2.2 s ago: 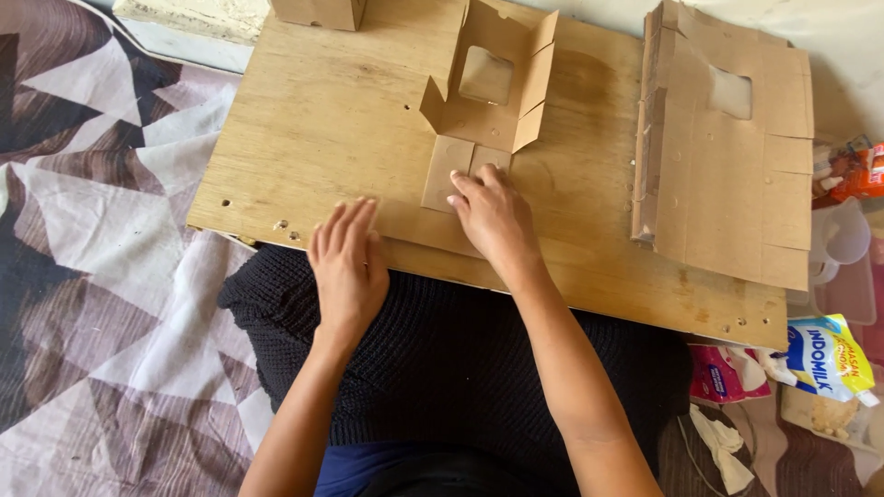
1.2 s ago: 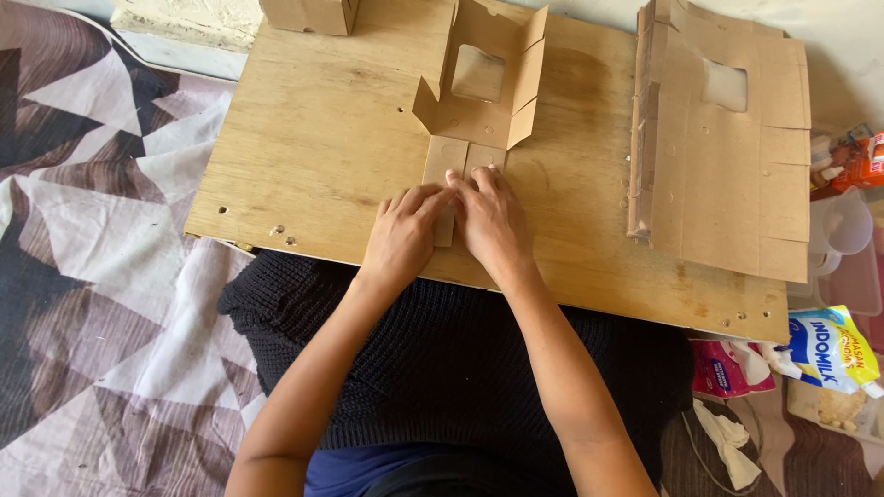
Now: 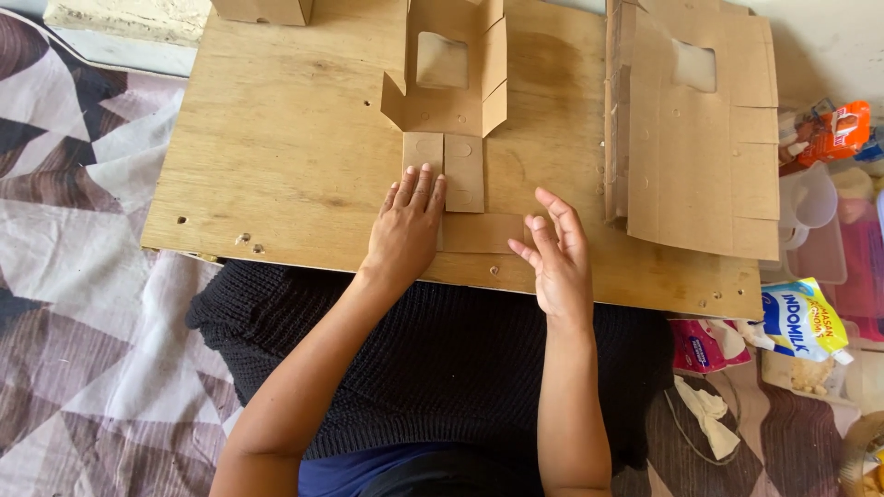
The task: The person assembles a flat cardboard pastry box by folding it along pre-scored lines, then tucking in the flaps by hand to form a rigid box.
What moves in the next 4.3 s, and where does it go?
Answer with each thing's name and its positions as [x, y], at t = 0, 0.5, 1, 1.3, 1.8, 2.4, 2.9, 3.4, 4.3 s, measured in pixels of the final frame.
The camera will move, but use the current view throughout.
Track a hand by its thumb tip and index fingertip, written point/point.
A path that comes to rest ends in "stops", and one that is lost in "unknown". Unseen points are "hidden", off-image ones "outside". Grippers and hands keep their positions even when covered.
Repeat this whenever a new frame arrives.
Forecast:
left hand: [425, 223]/[442, 178] [428, 218]/[442, 174] [431, 217]/[444, 177] [431, 217]/[445, 175] [431, 221]/[447, 161] [433, 228]/[458, 166] [434, 226]/[463, 184] [438, 225]/[465, 170] [441, 226]/[464, 187]
right hand: [536, 219]/[539, 189] [540, 236]/[538, 206] [565, 230]/[555, 204] [554, 218]/[546, 192] [491, 221]/[486, 185] [470, 225]/[462, 201] [491, 232]/[499, 216] [468, 243]/[462, 233] [498, 237]/[526, 197]

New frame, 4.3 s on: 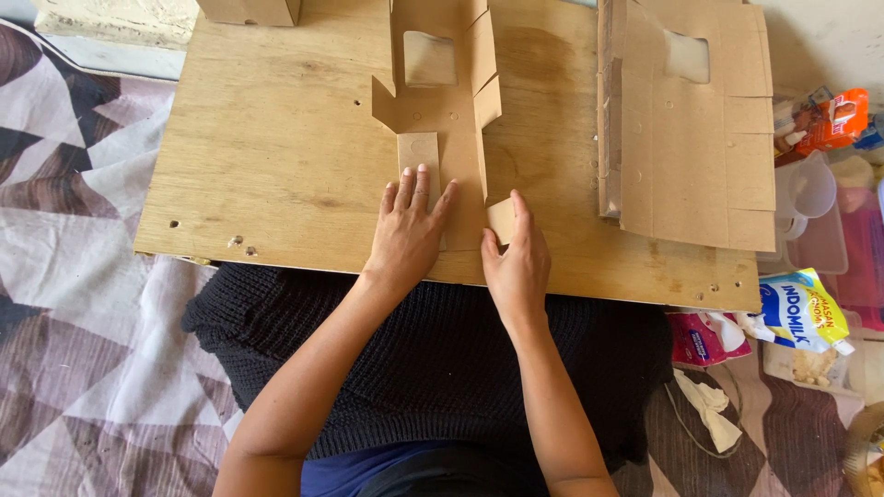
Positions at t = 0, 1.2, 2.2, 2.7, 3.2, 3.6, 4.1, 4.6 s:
left hand: [432, 223]/[454, 183] [439, 224]/[462, 191] [435, 223]/[459, 174] [432, 220]/[457, 174] [428, 215]/[440, 179] [434, 215]/[437, 179] [458, 225]/[437, 176] [456, 232]/[437, 179]
right hand: [489, 233]/[516, 192] [475, 243]/[471, 236] [493, 235]/[475, 233] [485, 231]/[469, 225] [480, 229]/[467, 225] stops

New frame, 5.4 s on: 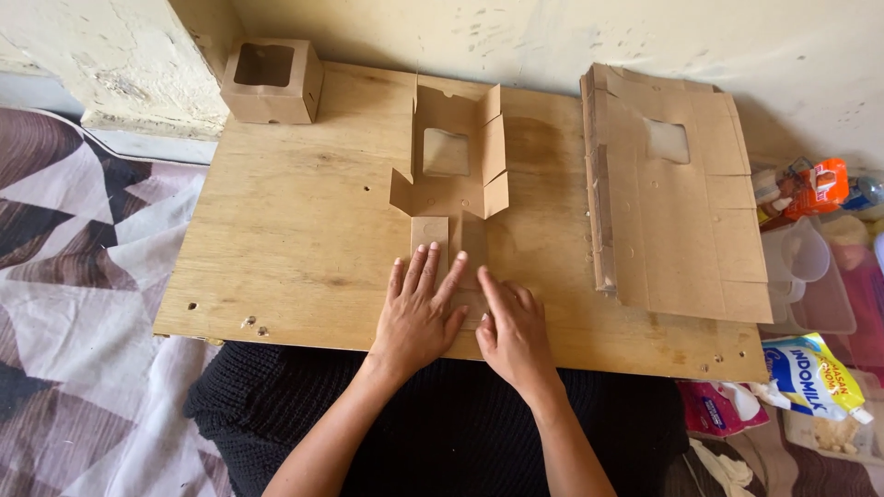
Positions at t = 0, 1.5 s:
right hand: [488, 318]/[480, 270] [478, 271]/[474, 235]

